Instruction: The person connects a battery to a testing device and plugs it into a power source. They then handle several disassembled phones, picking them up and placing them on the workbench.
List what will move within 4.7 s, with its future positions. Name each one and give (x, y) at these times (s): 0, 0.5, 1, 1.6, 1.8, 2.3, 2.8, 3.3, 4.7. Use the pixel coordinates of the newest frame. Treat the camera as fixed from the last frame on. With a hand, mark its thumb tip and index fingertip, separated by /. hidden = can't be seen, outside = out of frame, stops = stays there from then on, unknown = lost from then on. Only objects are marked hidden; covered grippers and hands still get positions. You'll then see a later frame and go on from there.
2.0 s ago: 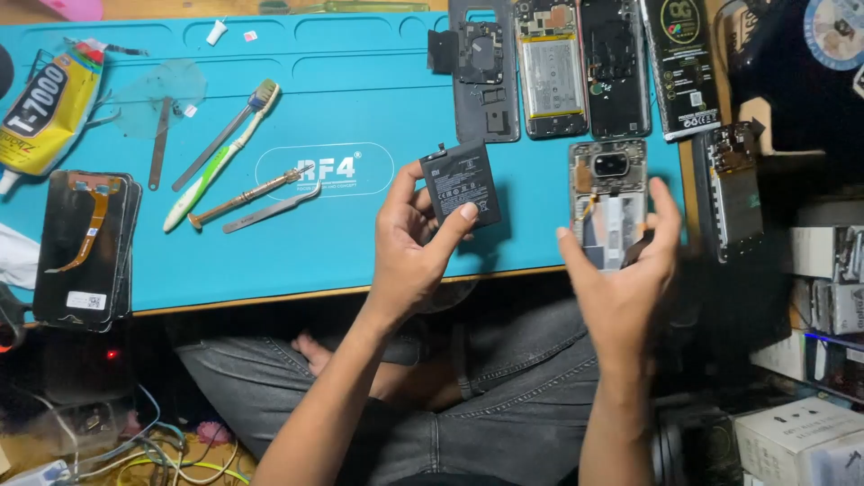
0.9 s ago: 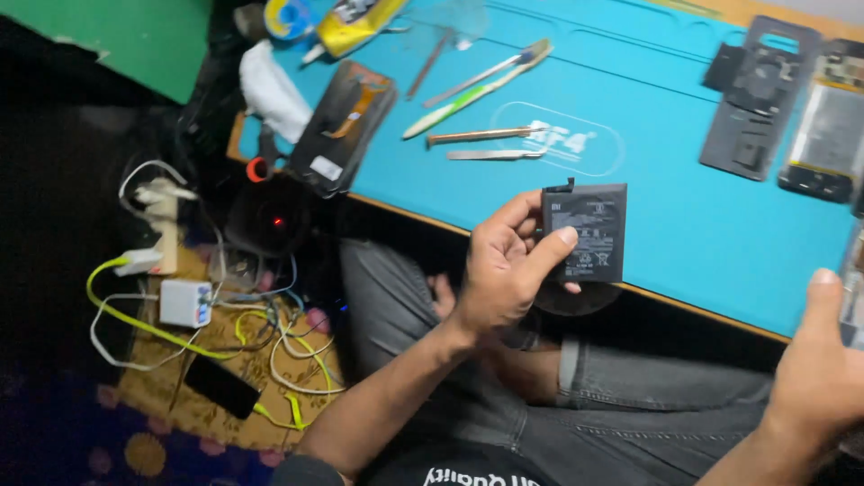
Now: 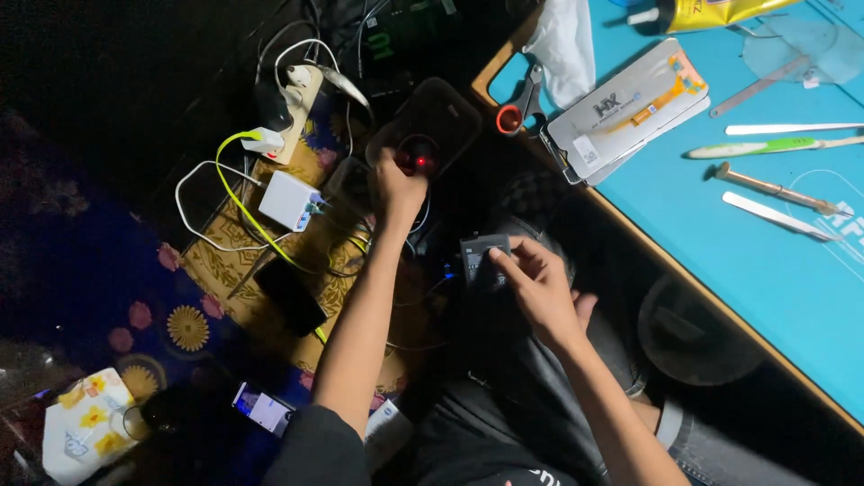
black phone battery: (487, 259) (462, 265) (477, 265) (480, 266) (479, 267) stops
blue battery tester board with purple cable: (420, 159) (442, 221) (445, 229) (449, 233) (450, 233) stops
left hand: (422, 161)/(408, 161) (425, 231)/(429, 228) (437, 239)/(443, 228) (439, 237)/(451, 219) (441, 237)/(453, 219) (443, 242)/(454, 225) (449, 242)/(457, 224) (453, 246)/(458, 228) (456, 245)/(461, 230)
right hand: (491, 252)/(487, 247) (464, 253)/(461, 253) (469, 256)/(473, 248) (473, 257)/(475, 249) (471, 257)/(472, 247) stops

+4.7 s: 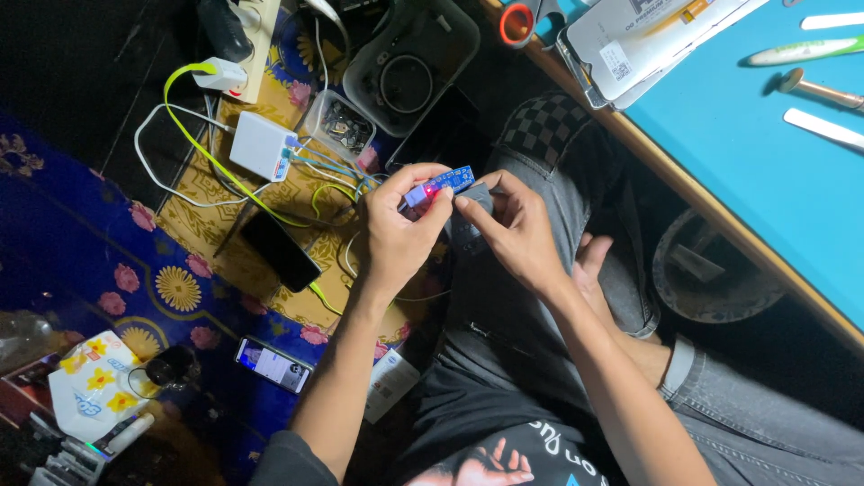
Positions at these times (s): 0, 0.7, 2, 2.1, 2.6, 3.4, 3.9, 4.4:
left hand: (447, 191)/(452, 173) (447, 191)/(450, 173) (439, 188)/(448, 169) (441, 188)/(450, 170) (441, 189)/(448, 169) (436, 194)/(449, 173) (432, 196)/(449, 175) (438, 190)/(439, 208)
right hand: (459, 200)/(465, 194) (460, 199)/(465, 192) (465, 201)/(465, 184) (465, 202)/(464, 183) (470, 202)/(470, 186) (471, 194)/(468, 184) (469, 192)/(465, 182) (477, 178)/(469, 180)

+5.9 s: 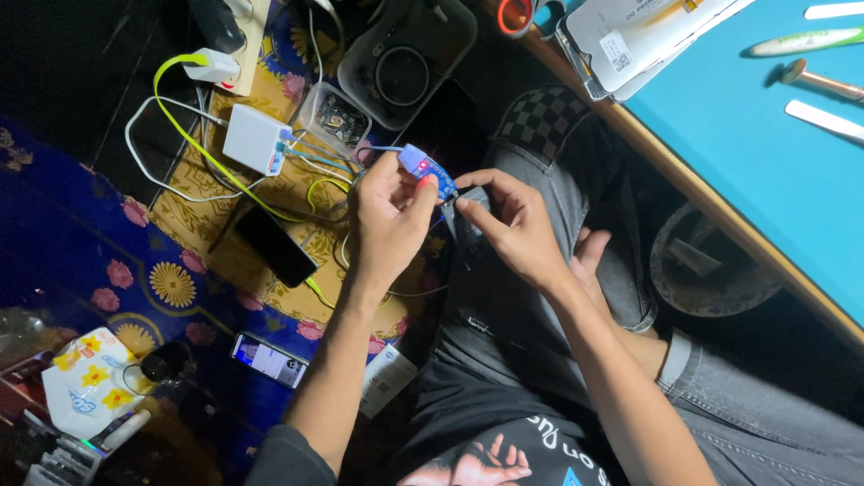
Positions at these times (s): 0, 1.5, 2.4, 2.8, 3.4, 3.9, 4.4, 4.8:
right hand: (460, 203)/(454, 183) (456, 203)/(456, 198) (454, 204)/(454, 198) (455, 204)/(455, 199) (452, 204)/(454, 203) (463, 200)/(455, 185) (462, 203)/(454, 192) (460, 200)/(455, 194)

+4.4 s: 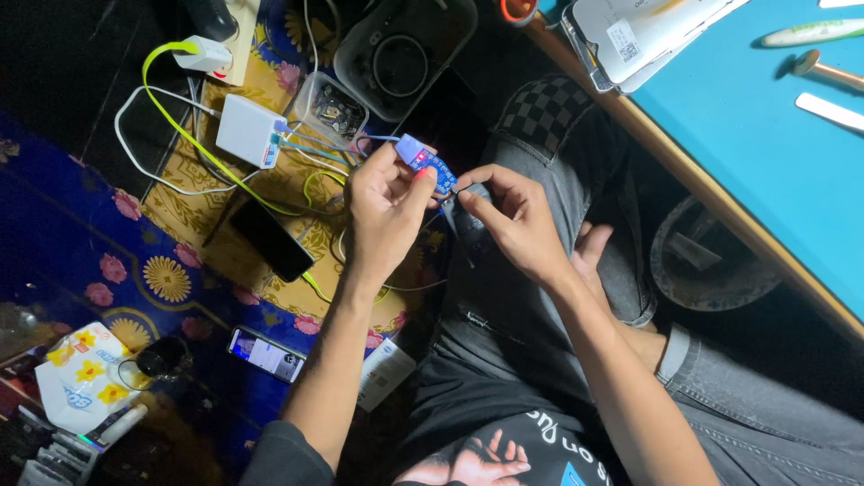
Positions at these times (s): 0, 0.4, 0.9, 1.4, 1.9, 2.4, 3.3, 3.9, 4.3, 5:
black phone battery: (468, 220) (469, 222) (468, 221) (468, 222) (468, 223) (471, 223) (468, 212) (457, 207) (452, 213) (460, 219)
blue battery tester board with purple cable: (428, 165) (433, 166) (433, 166) (435, 168) (434, 169) (426, 164) (429, 158) (419, 166) (410, 170) (417, 167)
left hand: (434, 171)/(436, 152) (437, 176)/(440, 155) (437, 180)/(444, 158) (435, 180)/(444, 156) (433, 181)/(442, 159) (433, 172)/(435, 153) (408, 163)/(413, 169) (299, 106)/(286, 111) (299, 110)/(287, 109) (308, 125)/(290, 110)
right hand: (464, 195)/(456, 184) (462, 192)/(456, 186) (460, 195)/(455, 192) (459, 199)/(453, 195) (458, 197)/(452, 193) (462, 189)/(452, 179) (456, 179)/(454, 175) (447, 186)/(445, 185) (438, 187)/(436, 186) (447, 190)/(445, 186)

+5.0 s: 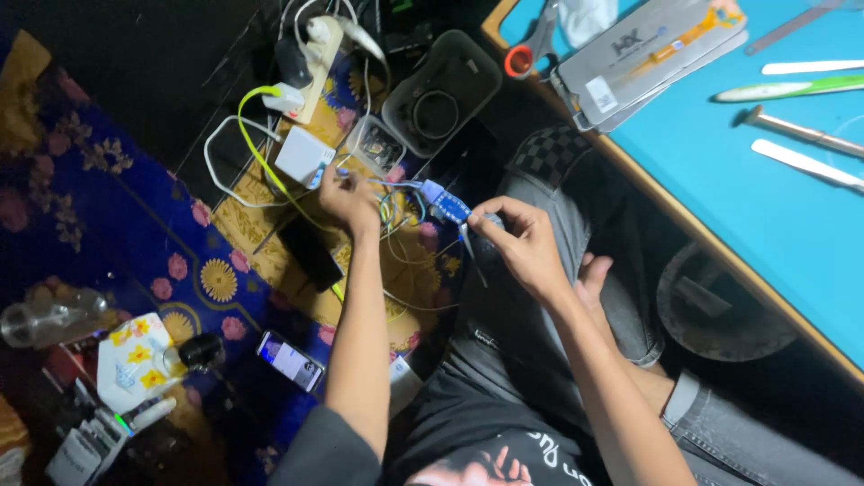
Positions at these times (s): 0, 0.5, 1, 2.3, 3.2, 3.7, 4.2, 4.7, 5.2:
black phone battery: (482, 247) (816, 378) outside outside outside outside stops
blue battery tester board with purple cable: (447, 203) (766, 293) outside outside outside outside outside outside outside
left hand: (352, 174)/(338, 161) (696, 254)/(740, 168) outside outside outside outside outside outside outside
right hand: (472, 222)/(470, 219) (809, 339)/(811, 325) outside outside outside outside outside outside outside

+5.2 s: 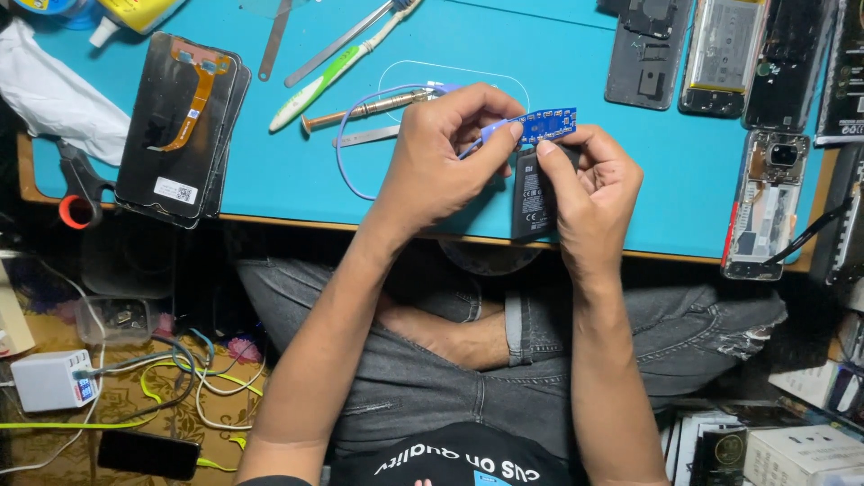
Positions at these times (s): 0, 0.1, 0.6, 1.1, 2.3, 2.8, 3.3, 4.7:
black phone battery: (539, 192) (537, 192) (539, 195) (541, 195) (540, 197) (538, 197) (540, 197) (541, 232)
blue battery tester board with purple cable: (537, 127) (537, 127) (534, 131) (532, 131) (535, 132) (533, 133) (532, 131) (512, 140)
left hand: (514, 134)/(521, 127) (514, 134)/(522, 127) (514, 138)/(521, 131) (507, 132)/(519, 123) (507, 136)/(524, 123) (506, 134)/(522, 121) (515, 135)/(524, 126) (507, 158)/(511, 160)
right hand: (544, 151)/(546, 140) (545, 151)/(545, 139) (543, 153)/(547, 139) (540, 149)/(544, 143) (541, 146)/(545, 145) (539, 148)/(543, 145) (546, 158)/(546, 139) (539, 173)/(531, 172)

